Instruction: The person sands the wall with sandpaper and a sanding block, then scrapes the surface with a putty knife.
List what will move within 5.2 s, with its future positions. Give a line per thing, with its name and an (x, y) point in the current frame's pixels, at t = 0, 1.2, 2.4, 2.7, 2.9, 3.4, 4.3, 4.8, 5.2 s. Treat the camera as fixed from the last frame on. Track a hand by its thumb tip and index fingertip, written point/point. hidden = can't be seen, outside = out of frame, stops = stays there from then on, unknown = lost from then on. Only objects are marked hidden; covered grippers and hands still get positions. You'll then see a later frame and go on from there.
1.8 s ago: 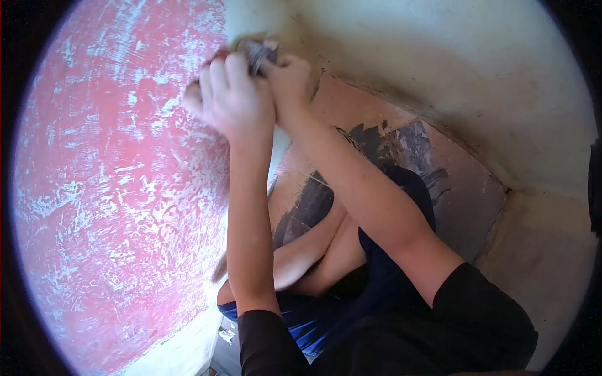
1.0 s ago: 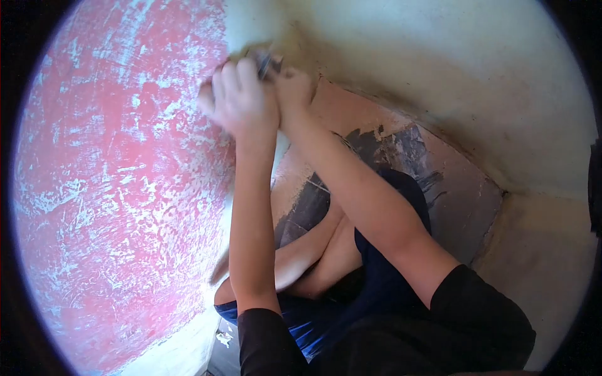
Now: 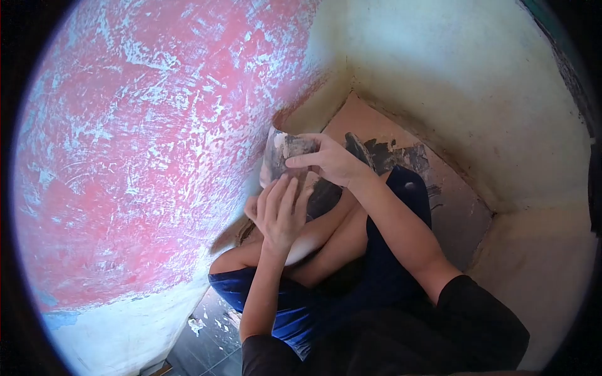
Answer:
worn folded gray sandpaper: (288, 158) (300, 177) (325, 71) (318, 74) (299, 81) (321, 62) (297, 92) (330, 69) (331, 69)
left hand: (300, 192)/(292, 181) (279, 193)/(281, 192) (282, 195)/(283, 194) (281, 196)/(282, 195) (280, 196)/(282, 195) (255, 191)/(247, 187) (217, 197)/(165, 216) stops
right hand: (291, 161)/(281, 147) (287, 160)/(282, 160) (319, 87)/(330, 58) (314, 82)/(322, 53) (303, 90)/(305, 57) (314, 77)/(322, 49) (303, 91)/(304, 65) (327, 77)/(338, 58) (324, 79)/(333, 59)

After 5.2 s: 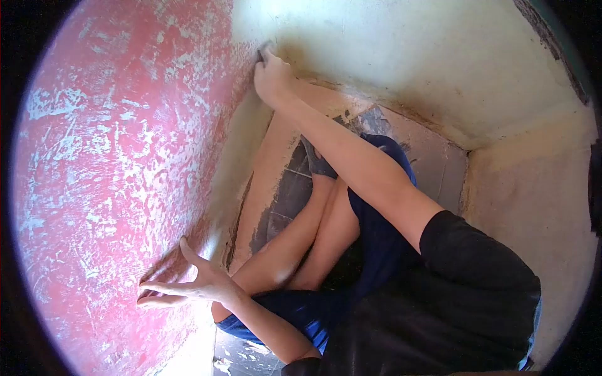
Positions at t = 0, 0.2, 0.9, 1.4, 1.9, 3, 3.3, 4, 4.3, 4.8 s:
worn folded gray sandpaper: (262, 54) (248, 55) (246, 44) (269, 51) (235, 51) (281, 61) (268, 86) (253, 170) (273, 216) (262, 202)
left hand: (182, 238)/(140, 283) (182, 238)/(140, 282) (183, 238)/(141, 280) (182, 238)/(140, 283) (183, 240)/(142, 279) (192, 249)/(172, 265) (241, 208)/(234, 205) (254, 202)/(254, 195) (251, 210)/(248, 201) (241, 215)/(238, 210)
right hand: (257, 66)/(262, 43) (248, 64)/(250, 39) (252, 58)/(253, 40) (264, 61)/(269, 47) (239, 69)/(246, 38) (282, 47)/(279, 47) (263, 71)/(259, 64) (255, 162)/(240, 156) (284, 157)/(243, 202) (244, 201)/(234, 195)

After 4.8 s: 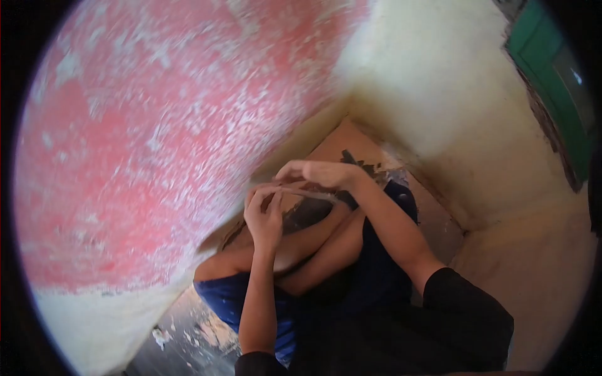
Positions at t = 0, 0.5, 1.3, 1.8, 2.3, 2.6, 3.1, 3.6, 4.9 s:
worn folded gray sandpaper: (303, 192) (307, 194) (377, 51) (363, 64) (356, 72) (361, 57) (351, 58) (350, 51) (354, 59)
right hand: (295, 181)/(280, 179) (294, 199)/(282, 195) (380, 55)/(385, 48) (358, 73)/(358, 61) (356, 78)/(354, 71) (362, 61)/(371, 51) (353, 56)/(359, 53) (354, 38)/(354, 42) (357, 48)/(360, 51)

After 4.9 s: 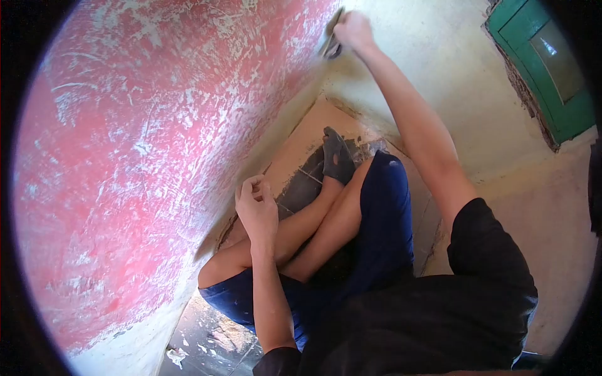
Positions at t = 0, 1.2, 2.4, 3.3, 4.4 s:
worn folded gray sandpaper: (333, 36) (323, 83) (333, 41) (326, 67) (321, 49)
left hand: (265, 185)/(262, 179) (268, 182)/(263, 174) (265, 184)/(260, 177) (265, 183)/(261, 176) (276, 176)/(271, 171)
right hand: (337, 25)/(338, 28) (327, 54)/(327, 51) (329, 30)/(326, 34) (329, 53)/(329, 50) (325, 64)/(329, 50)

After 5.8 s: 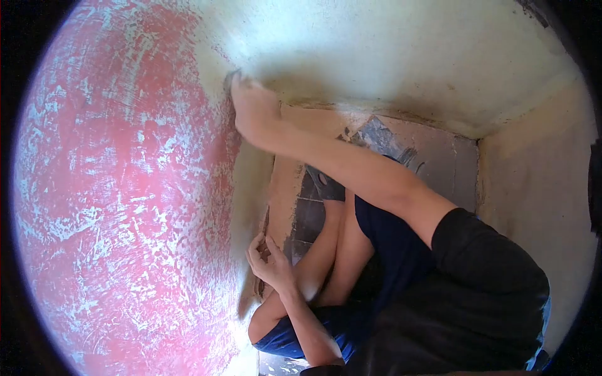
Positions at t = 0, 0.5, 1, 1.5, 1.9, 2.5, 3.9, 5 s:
worn folded gray sandpaper: (232, 81) (242, 73) (234, 99) (243, 84) (225, 98) (224, 100) (225, 67) (229, 82)
right hand: (247, 102)/(244, 75) (248, 101)/(246, 75) (252, 108)/(247, 82) (254, 103)/(251, 84) (246, 110)/(236, 88) (244, 102)/(235, 76) (234, 92)/(231, 66) (244, 102)/(237, 75)

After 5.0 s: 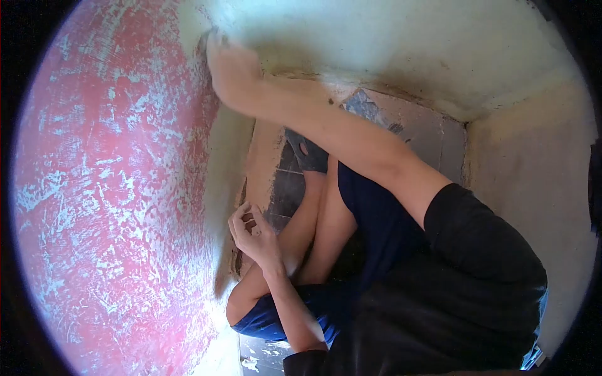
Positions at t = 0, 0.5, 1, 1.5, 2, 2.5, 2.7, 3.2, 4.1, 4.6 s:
worn folded gray sandpaper: (211, 43) (216, 44) (216, 76) (238, 67) (229, 85) (239, 71) (247, 74) (222, 87) (254, 77) (233, 111)
right hand: (224, 64)/(220, 36) (226, 64)/(222, 44) (233, 84)/(231, 61) (240, 83)/(241, 67) (239, 100)/(238, 87) (242, 92)/(243, 83) (245, 85)/(246, 80) (238, 97)/(238, 80) (253, 65)/(248, 59) (230, 99)/(221, 87)

